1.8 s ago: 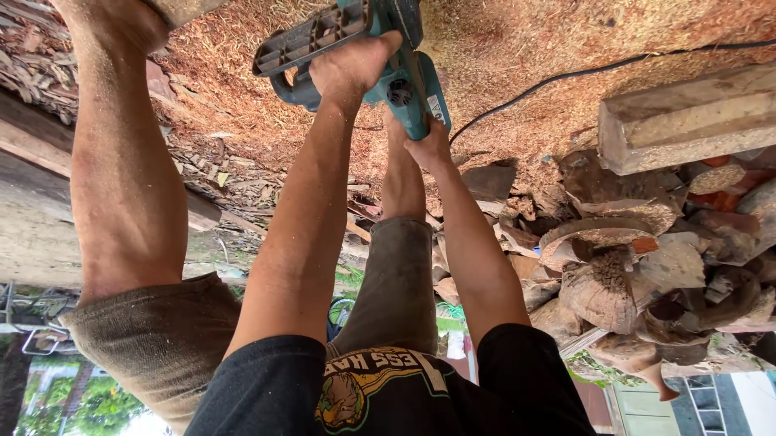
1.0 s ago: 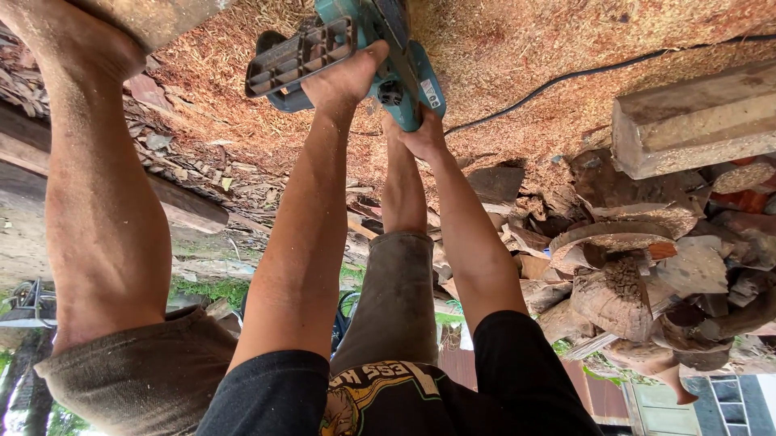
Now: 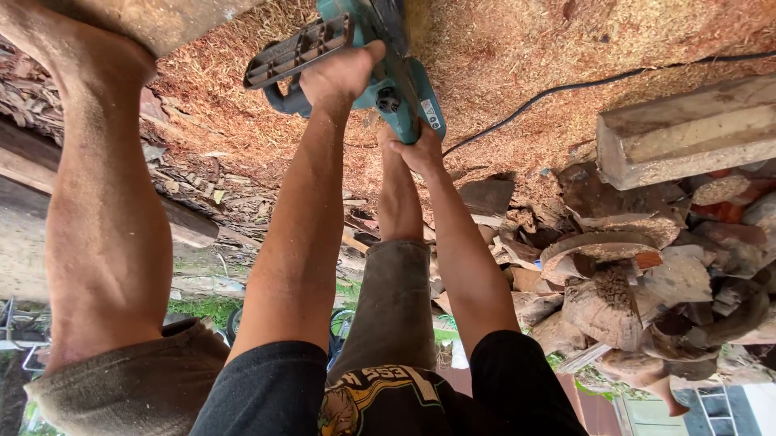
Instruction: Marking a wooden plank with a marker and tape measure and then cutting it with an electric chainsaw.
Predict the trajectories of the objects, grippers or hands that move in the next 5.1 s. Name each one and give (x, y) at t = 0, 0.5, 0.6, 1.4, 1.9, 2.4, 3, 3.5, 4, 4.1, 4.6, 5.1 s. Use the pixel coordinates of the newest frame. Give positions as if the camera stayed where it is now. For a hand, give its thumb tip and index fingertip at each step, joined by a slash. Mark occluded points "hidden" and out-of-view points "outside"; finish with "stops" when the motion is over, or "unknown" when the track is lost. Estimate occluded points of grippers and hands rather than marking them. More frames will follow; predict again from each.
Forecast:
teal electric chainsaw: (378, 70) (388, 70) (387, 70) (390, 61) (384, 60) (381, 56) (383, 54) (377, 53) (371, 47) (371, 47) (371, 36) (372, 31)
left hand: (377, 46)/(361, 63) (370, 90)/(351, 68) (372, 79)/(349, 63) (364, 72)/(352, 68) (360, 74)/(343, 60) (357, 73)/(339, 39) (359, 63)/(344, 58) (352, 62)/(339, 56) (353, 58)/(326, 42) (342, 57)/(329, 45) (353, 51)/(335, 51) (340, 43)/(333, 41)
right hand: (390, 145)/(407, 120) (395, 143)/(415, 127) (399, 147)/(415, 128) (402, 156)/(420, 143) (400, 127)/(411, 112) (401, 130)/(408, 110) (399, 141)/(410, 126) (400, 142)/(411, 128) (392, 114)/(403, 106) (387, 117)/(403, 113) (389, 115)/(403, 106) (392, 117)/(406, 106)

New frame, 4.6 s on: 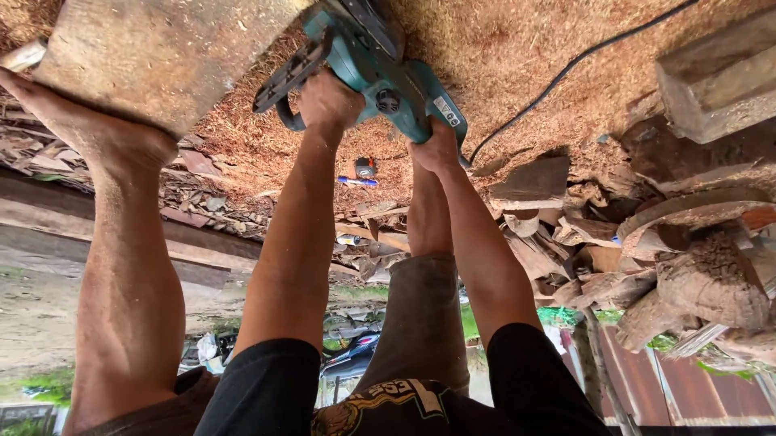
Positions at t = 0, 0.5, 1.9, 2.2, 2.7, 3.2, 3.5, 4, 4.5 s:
teal electric chainsaw: (373, 75) (373, 71) (424, 161) (429, 163) (429, 162) (430, 163) (429, 160) (429, 157) (421, 139)
left hand: (358, 95)/(342, 99) (345, 91)/(340, 90) (428, 154)/(397, 162) (431, 156)/(401, 163) (437, 158)/(401, 162) (438, 157)/(403, 161) (438, 157)/(405, 164) (435, 153)/(403, 158) (427, 132)/(394, 139)
right hand: (407, 139)/(419, 127) (410, 140)/(421, 127) (455, 232)/(468, 215) (459, 233)/(472, 217) (459, 235)/(469, 218) (457, 234)/(468, 218) (458, 232)/(469, 217) (455, 227)/(467, 213) (449, 213)/(460, 197)

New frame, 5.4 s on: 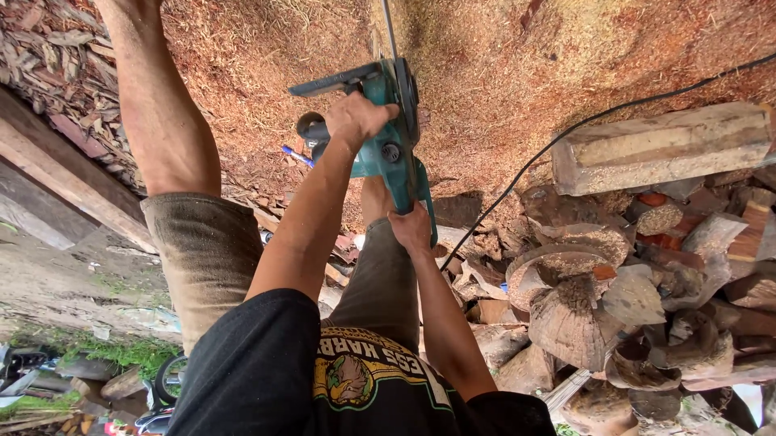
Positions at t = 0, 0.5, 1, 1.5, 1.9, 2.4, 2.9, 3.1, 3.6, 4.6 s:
left hand: (396, 111)/(362, 112) (396, 127)/(365, 128) (397, 125)/(365, 126) (399, 126)/(367, 130) (399, 126)/(365, 128) (401, 125)/(367, 128) (400, 126)/(366, 129) (402, 126)/(367, 129) (401, 125)/(367, 129) (391, 138)/(360, 132)

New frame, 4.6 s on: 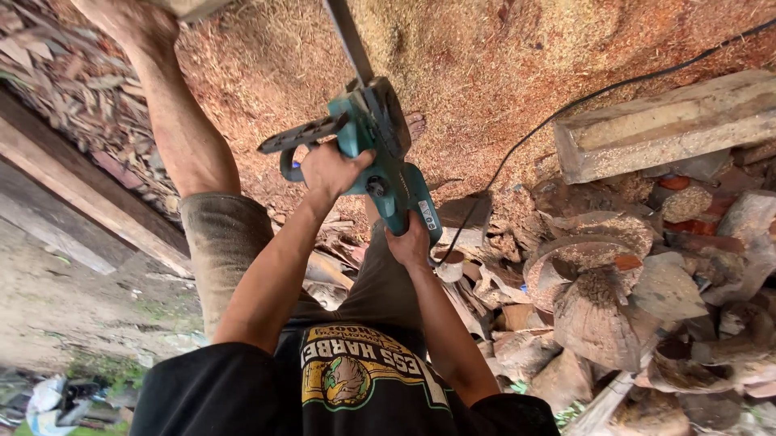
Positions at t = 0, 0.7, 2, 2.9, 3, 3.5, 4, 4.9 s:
teal electric chainsaw: (373, 155) (427, 43) (450, 96) (540, 48) (525, 47) (500, 64) (513, 40) (516, 66)
left hand: (371, 156)/(344, 155) (412, 25)/(405, 39) (426, 109)/(444, 122) (508, 69)/(525, 86) (490, 78)/(504, 88) (485, 97)/(485, 107) (498, 90)/(497, 94) outside
right hand: (386, 224)/(402, 211) (505, 105)/(559, 57) (697, 111)/(717, 73) outside outside outside outside outside

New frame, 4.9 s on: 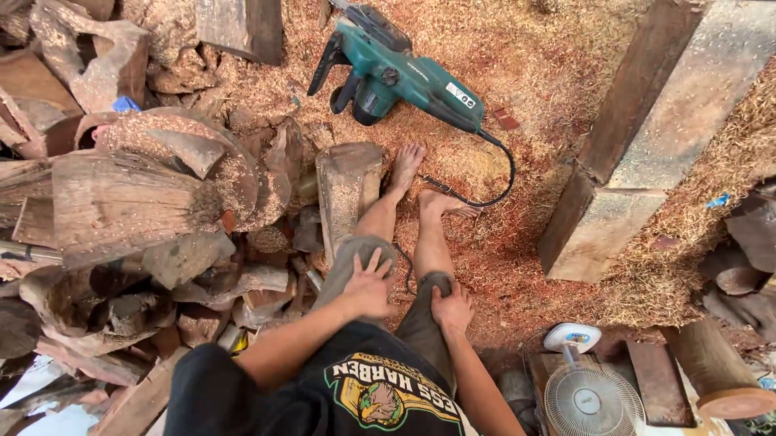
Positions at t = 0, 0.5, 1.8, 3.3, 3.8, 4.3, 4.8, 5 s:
cut wooden block with a pale edge: (597, 228) (597, 228) (597, 228) (586, 292) (567, 268) (561, 252) (531, 260) (524, 270)
left hand: (393, 314)/(393, 278) (403, 271)/(392, 249) (400, 261)/(384, 236) (542, 258)/(518, 234) (519, 235)/(505, 216) (520, 227)/(500, 213) (483, 263)/(465, 245) (489, 263)/(469, 240)
right hand: (434, 288)/(452, 276) (438, 284)/(455, 273) (440, 281)/(462, 269) (584, 262)/(592, 263) (552, 275)/(554, 273) (584, 242)/(573, 247) (539, 254)/(523, 246) (532, 258)/(510, 250)

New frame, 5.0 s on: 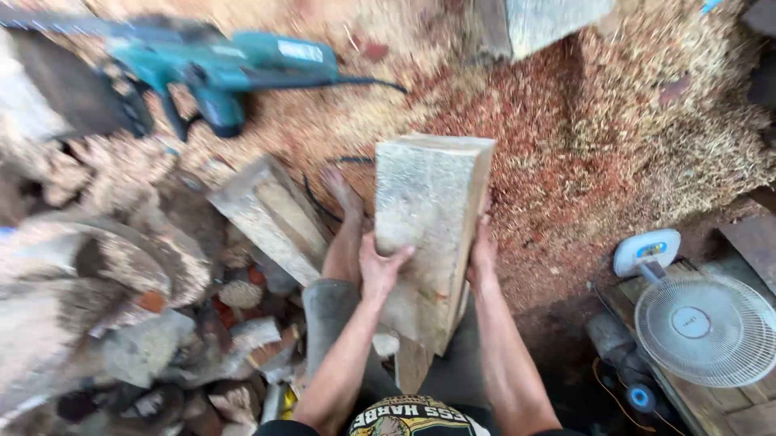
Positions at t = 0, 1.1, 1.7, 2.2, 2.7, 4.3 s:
cut wooden block with a pale edge: (430, 236) outside outside outside outside outside
grey weathered wooden block: (546, 24) (546, 24) (546, 24) (546, 24) outside outside
left hand: (412, 245)/(383, 228) outside outside outside outside outside
right hand: (487, 216)/(468, 218) outside outside outside unknown

